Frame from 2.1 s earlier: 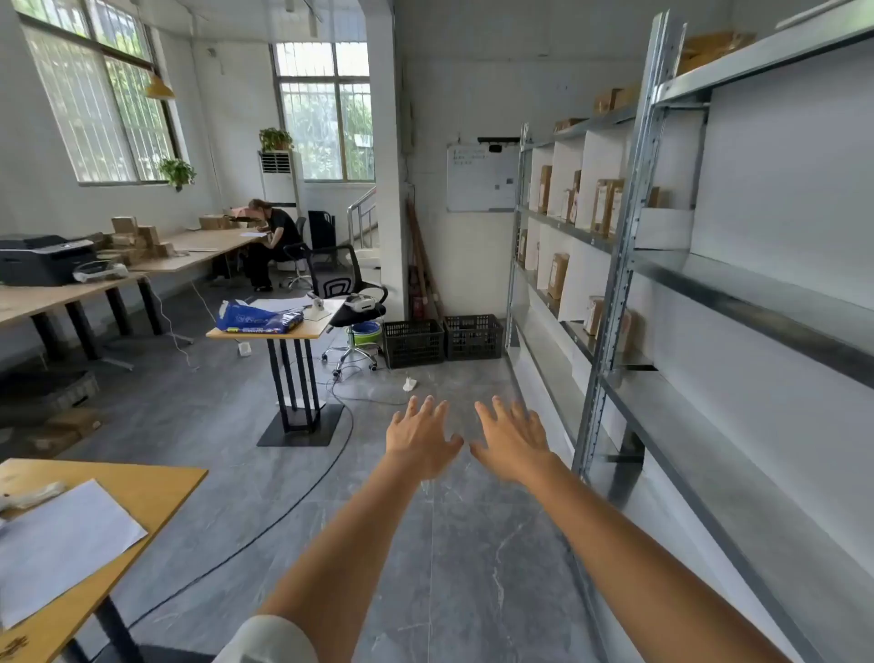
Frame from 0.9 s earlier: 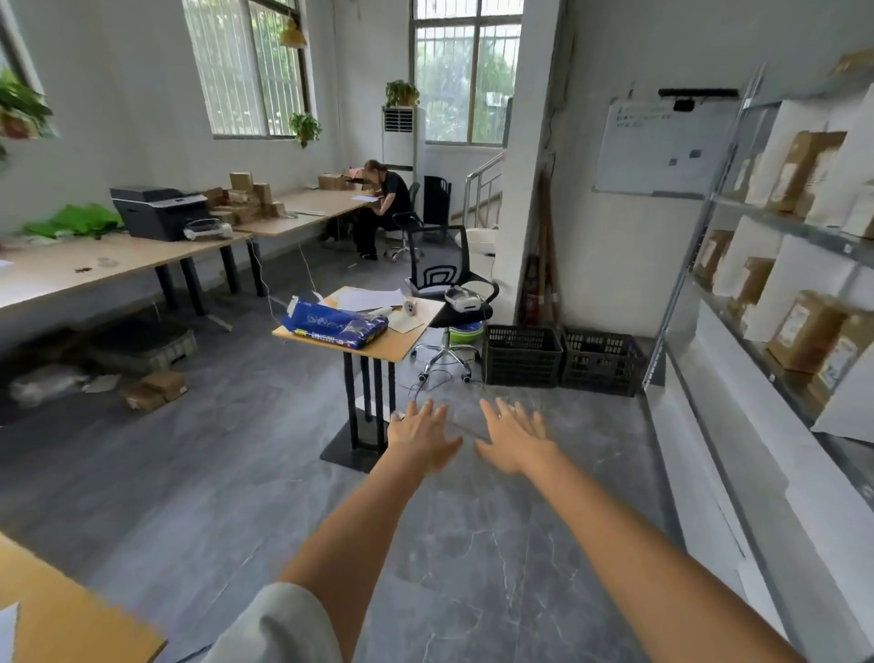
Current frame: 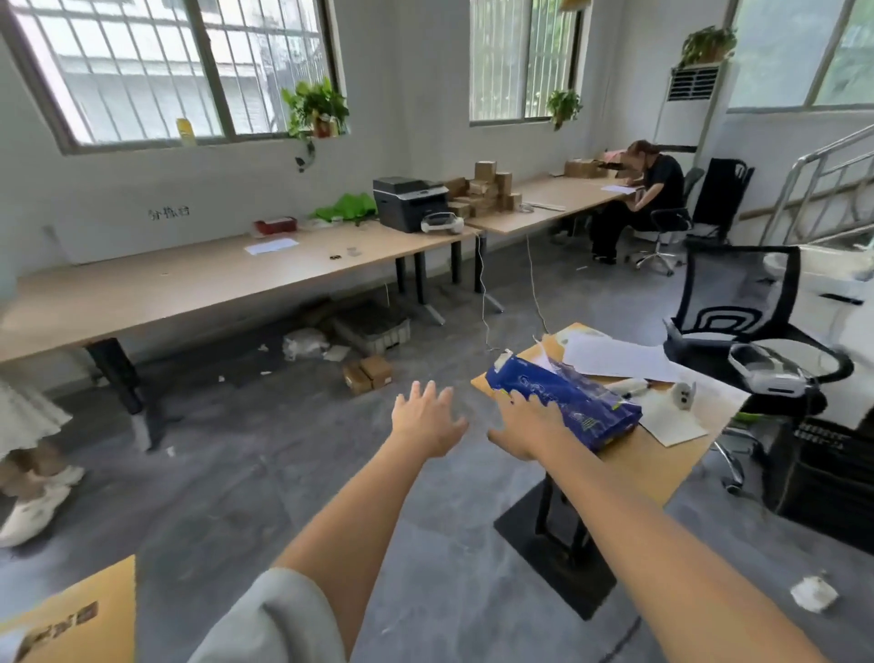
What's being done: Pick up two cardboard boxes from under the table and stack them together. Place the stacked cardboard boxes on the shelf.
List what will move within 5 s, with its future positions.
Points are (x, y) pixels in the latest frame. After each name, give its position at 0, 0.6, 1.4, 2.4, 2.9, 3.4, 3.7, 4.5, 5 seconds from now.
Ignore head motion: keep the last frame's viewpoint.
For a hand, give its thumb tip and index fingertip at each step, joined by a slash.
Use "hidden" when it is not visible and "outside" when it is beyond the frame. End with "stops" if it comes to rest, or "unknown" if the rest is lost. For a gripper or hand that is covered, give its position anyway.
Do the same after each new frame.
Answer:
long narrow cardboard box with pink note: (356, 376) (356, 376) (356, 376) (356, 376) (356, 378) (357, 384) (348, 361) (351, 279) (397, 258)
left hand: (463, 413)/(447, 385) (402, 317)/(394, 309) (365, 266)/(357, 264) (343, 311)/(337, 315) (351, 367)/(347, 372) (350, 370)/(344, 377) (342, 346)/(332, 351) (347, 255)/(336, 270) (389, 237)/(390, 246)
right hand: (486, 428)/(497, 389) (421, 325)/(421, 309) (379, 269)/(376, 261) (349, 312)/(350, 316) (354, 364)/(357, 365) (354, 369)/(360, 368) (351, 346)/(354, 344) (352, 258)/(354, 268) (402, 238)/(400, 245)

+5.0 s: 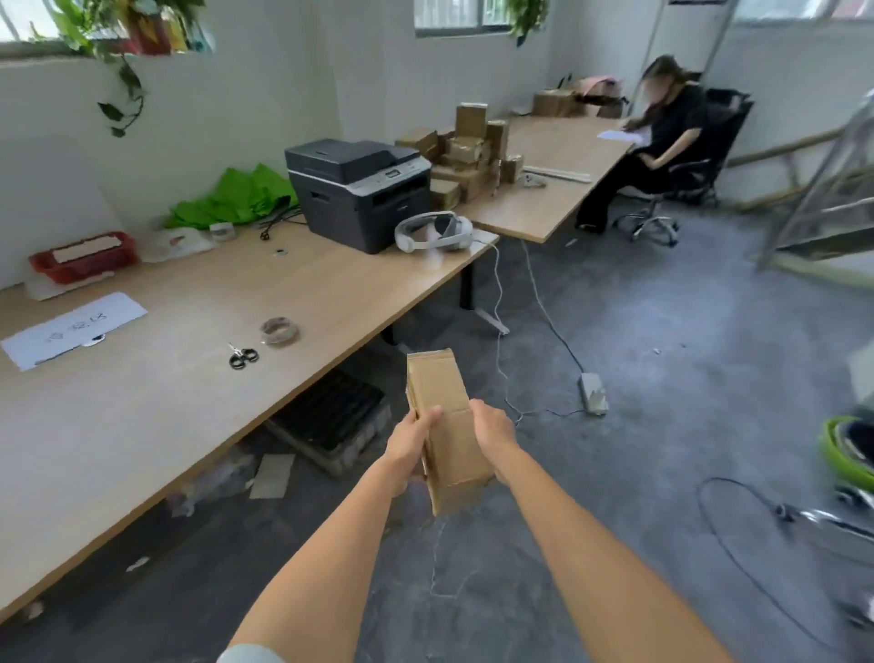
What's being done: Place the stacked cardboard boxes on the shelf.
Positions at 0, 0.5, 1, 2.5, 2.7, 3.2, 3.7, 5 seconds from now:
long narrow cardboard box with pink note: (448, 429) (794, 572) hidden hidden hidden hidden hidden hidden
left hand: (438, 406)/(430, 410) (844, 580)/(795, 568) unknown
right hand: (477, 401)/(463, 409) (844, 597)/outside unknown

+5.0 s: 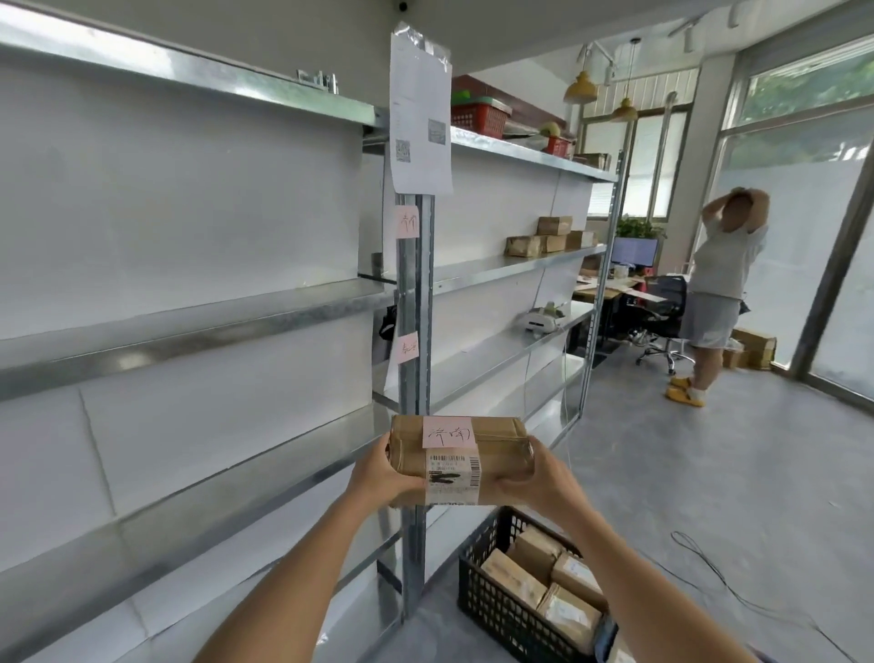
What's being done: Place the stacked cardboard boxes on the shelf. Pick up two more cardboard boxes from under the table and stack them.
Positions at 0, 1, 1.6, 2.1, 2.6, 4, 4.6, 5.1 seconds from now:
long narrow cardboard box with pink note: (459, 459) (347, 262) (346, 269) (362, 272) (362, 272) hidden hidden hidden
left hand: (439, 480)/(409, 436) (329, 274)/(304, 264) (328, 295)/(299, 280) (374, 333)/(338, 310) (450, 401)/(403, 376) unknown
right hand: (491, 480)/(518, 438) (363, 269)/(369, 252) (365, 290)/(370, 274) (406, 326)/(403, 298) (461, 390)/(448, 358) unknown

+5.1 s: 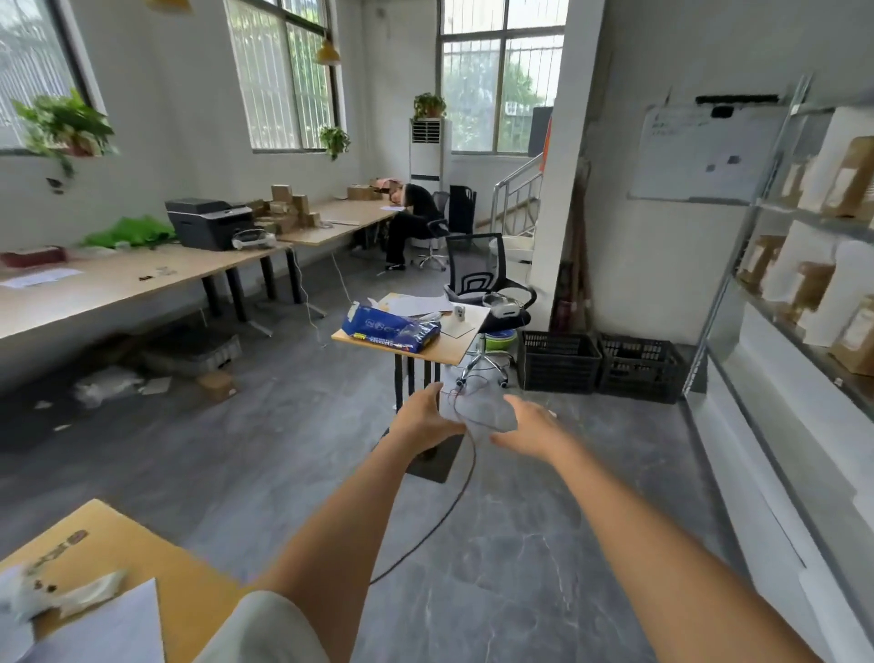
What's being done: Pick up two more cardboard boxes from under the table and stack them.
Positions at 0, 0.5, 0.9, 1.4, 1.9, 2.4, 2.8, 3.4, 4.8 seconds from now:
wider cardboard box with pink note: (217, 384) (217, 384) (217, 384) (217, 384) (217, 384) (217, 384) (217, 384) (217, 384) (215, 343)
left hand: (470, 429)/(442, 386) (401, 350)/(378, 328) (358, 312)/(334, 297) (292, 289)/(270, 279) (240, 276)/(220, 270) (201, 272)/(182, 271) (186, 273)/(171, 273) (193, 315)/(182, 319) (210, 338)/(198, 342)
right hand: (486, 438)/(506, 398) (413, 347)/(424, 325) (369, 309)/(370, 291) (295, 286)/(296, 274) (246, 274)/(247, 266) (214, 269)/(215, 264) (200, 269)/(203, 267) (199, 311)/(203, 312) (218, 336)/(226, 332)

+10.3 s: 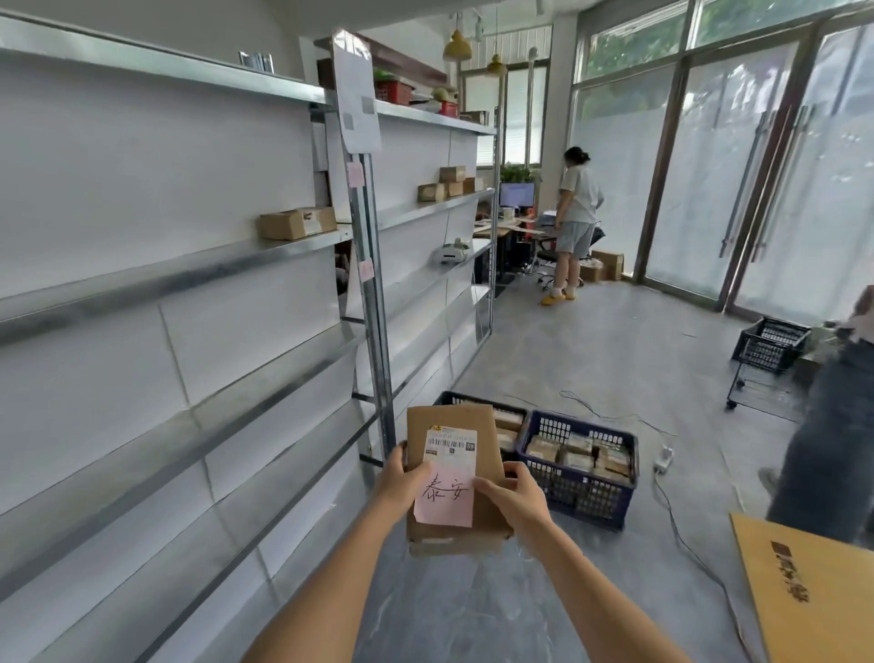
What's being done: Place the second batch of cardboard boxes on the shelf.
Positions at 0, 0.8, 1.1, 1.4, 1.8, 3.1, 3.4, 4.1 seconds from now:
wider cardboard box with pink note: (455, 477) (423, 346) (409, 334) (405, 317) (400, 316) (336, 306) (331, 314) (337, 309)
left hand: (431, 462)/(419, 445) (404, 337)/(389, 341) (396, 327)/(366, 326) (390, 310)/(365, 316) (379, 308)/(362, 321) (335, 323)/(316, 319) (329, 330)/(311, 328) (342, 321)/(325, 325)
right hand: (472, 478)/(493, 468) (433, 334)/(440, 331) (423, 322)/(424, 322) (416, 301)/(420, 304) (406, 297)/(411, 303) (356, 312)/(344, 298) (351, 318)/(342, 309) (363, 316)/(355, 307)

